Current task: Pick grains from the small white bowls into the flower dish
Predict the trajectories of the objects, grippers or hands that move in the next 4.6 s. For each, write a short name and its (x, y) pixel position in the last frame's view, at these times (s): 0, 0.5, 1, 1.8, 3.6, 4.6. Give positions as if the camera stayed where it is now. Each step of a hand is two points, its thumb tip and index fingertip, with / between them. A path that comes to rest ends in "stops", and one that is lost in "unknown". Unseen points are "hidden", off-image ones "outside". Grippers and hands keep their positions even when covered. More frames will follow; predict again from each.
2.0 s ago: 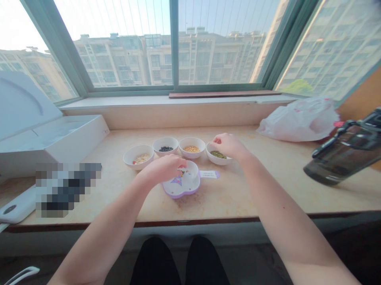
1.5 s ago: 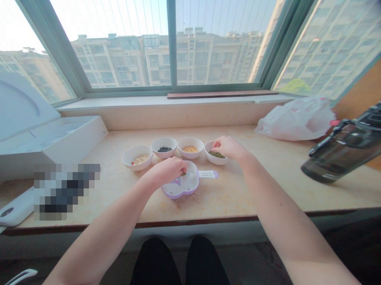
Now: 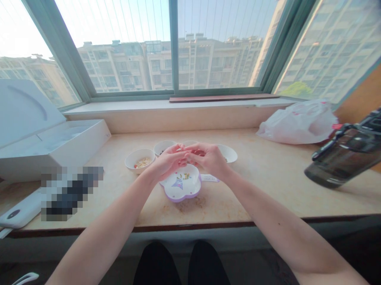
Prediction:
pinch of small grains: (185, 155) (193, 146) (214, 152) hidden hidden hidden
left hand: (191, 155)/(185, 153) (188, 158)/(189, 156) (172, 174)/(175, 180) (175, 171)/(178, 177) (180, 171)/(179, 172) (189, 159)/(181, 153)
right hand: (183, 157)/(183, 154) (193, 146)/(194, 149) (216, 156)/(216, 157) (210, 152)/(211, 153) (215, 152)/(215, 155) (200, 143)/(199, 145)

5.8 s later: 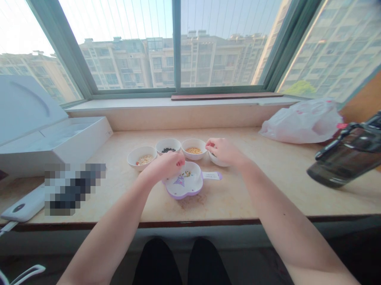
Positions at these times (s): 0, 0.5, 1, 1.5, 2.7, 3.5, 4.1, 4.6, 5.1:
left hand: (178, 167)/(181, 170) (178, 172)/(181, 179) (181, 163)/(184, 168) (191, 151)/(186, 146) (180, 169)/(182, 173) (184, 164)/(185, 166) (191, 151)/(183, 149) (193, 152)/(185, 151) (182, 158)/(184, 158)
right hand: (206, 147)/(205, 150) (218, 154)/(216, 156) (210, 145)/(209, 147) (190, 151)/(187, 147) (190, 153)/(190, 158) (196, 149)/(195, 154) (214, 148)/(212, 149) (186, 154)/(186, 154) (191, 152)/(188, 154)

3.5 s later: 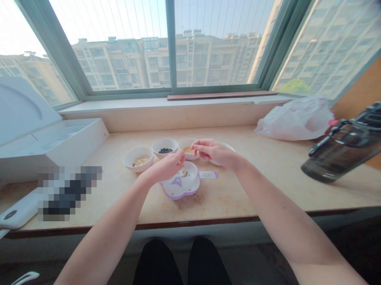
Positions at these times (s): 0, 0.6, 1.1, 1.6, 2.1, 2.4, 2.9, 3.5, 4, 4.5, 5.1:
left hand: (182, 164)/(182, 166) (187, 151)/(179, 149) (190, 152)/(181, 151) (179, 158)/(181, 158) (181, 173)/(178, 174) (182, 175)/(179, 177) (187, 162)/(184, 160) (191, 156)/(181, 152) (190, 154)/(180, 151) (189, 156)/(182, 152) (184, 170)/(186, 176)
right hand: (193, 148)/(192, 153) (211, 147)/(209, 148) (182, 154)/(183, 154) (187, 152)/(185, 154) (191, 145)/(188, 150) (188, 149)/(188, 151) (193, 145)/(196, 147) (207, 144)/(206, 145) (186, 154)/(185, 153) (186, 154)/(184, 155) (215, 147)/(212, 148)

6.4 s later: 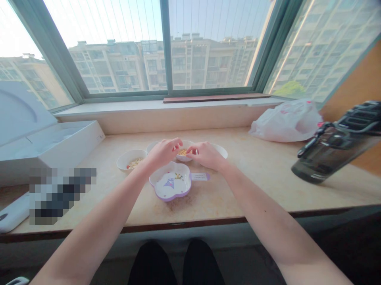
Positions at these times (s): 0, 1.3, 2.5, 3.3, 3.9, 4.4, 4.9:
left hand: (178, 150)/(181, 150) (160, 193)/(163, 195) unknown
right hand: (187, 155)/(186, 157) (182, 171)/(179, 177) (175, 164)/(177, 170) (178, 156)/(187, 161) (203, 146)/(209, 151) (212, 144)/(214, 147) (179, 159)/(180, 164)

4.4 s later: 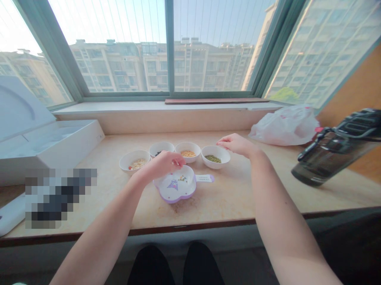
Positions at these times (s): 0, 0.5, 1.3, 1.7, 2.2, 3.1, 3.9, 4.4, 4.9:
left hand: (180, 167)/(183, 169) (184, 158)/(188, 155) (175, 177)/(173, 180) (176, 181)/(174, 184) (180, 177)/(177, 181) (188, 154)/(183, 159) (181, 173)/(181, 179) (181, 174)/(179, 181) (183, 166)/(182, 171)
right hand: (215, 146)/(217, 149) (184, 161)/(184, 165) (187, 156)/(186, 157) (192, 150)/(191, 150) (214, 152)/(211, 153) (182, 156)/(181, 155) (212, 142)/(210, 144) (214, 153)/(212, 152) (204, 145)/(202, 146)

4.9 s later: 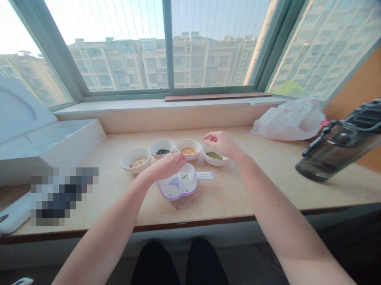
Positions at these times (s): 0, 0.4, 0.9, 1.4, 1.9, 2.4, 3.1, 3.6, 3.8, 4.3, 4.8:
left hand: (184, 164)/(183, 168) (190, 152)/(183, 157) (189, 152)/(183, 154) (183, 173)/(185, 177) (187, 179)/(187, 181) (192, 156)/(185, 163) (191, 148)/(185, 156) (184, 168)/(184, 172) (182, 177)/(183, 178) (182, 178)/(181, 181) (182, 172)/(180, 177)
right hand: (205, 142)/(203, 143) (184, 157)/(182, 153) (182, 153)/(183, 152) (190, 145)/(187, 148) (196, 147)/(193, 148) (213, 147)/(212, 148) (184, 153)/(183, 153) (188, 144)/(188, 149) (189, 146)/(190, 155) (193, 142)/(197, 154) (206, 142)/(209, 146)

